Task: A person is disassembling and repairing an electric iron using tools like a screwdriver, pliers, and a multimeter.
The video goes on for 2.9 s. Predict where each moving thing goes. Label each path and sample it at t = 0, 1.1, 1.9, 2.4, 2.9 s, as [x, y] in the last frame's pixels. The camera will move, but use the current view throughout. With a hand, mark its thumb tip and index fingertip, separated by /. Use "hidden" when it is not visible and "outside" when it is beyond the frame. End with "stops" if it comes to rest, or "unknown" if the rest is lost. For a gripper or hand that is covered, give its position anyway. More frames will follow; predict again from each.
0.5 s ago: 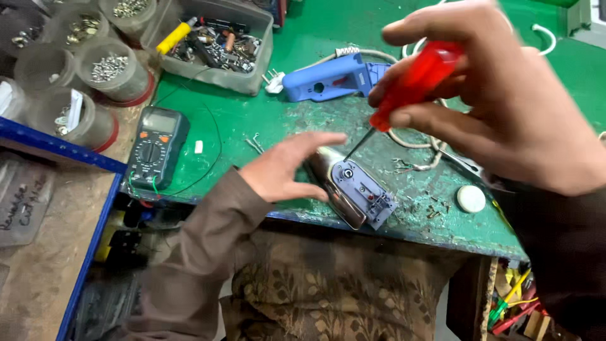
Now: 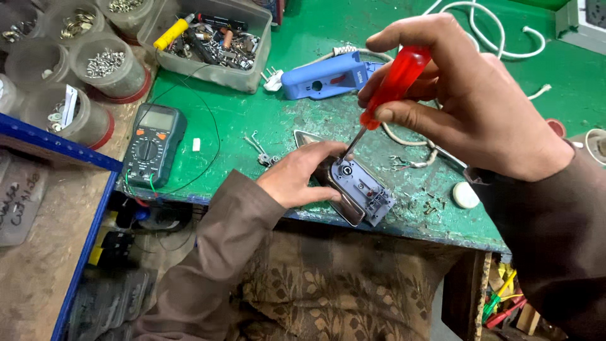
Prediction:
red-handled screwdriver: [386, 98] [418, 116] [462, 116] outside hidden
left hand: [340, 198]/[347, 150] [339, 205]/[359, 156] [339, 214]/[360, 157] [341, 216]/[364, 154] [365, 223]/[364, 167]
right hand: [378, 111]/[377, 46] [404, 113]/[419, 56] [460, 98]/[499, 20] outside unknown

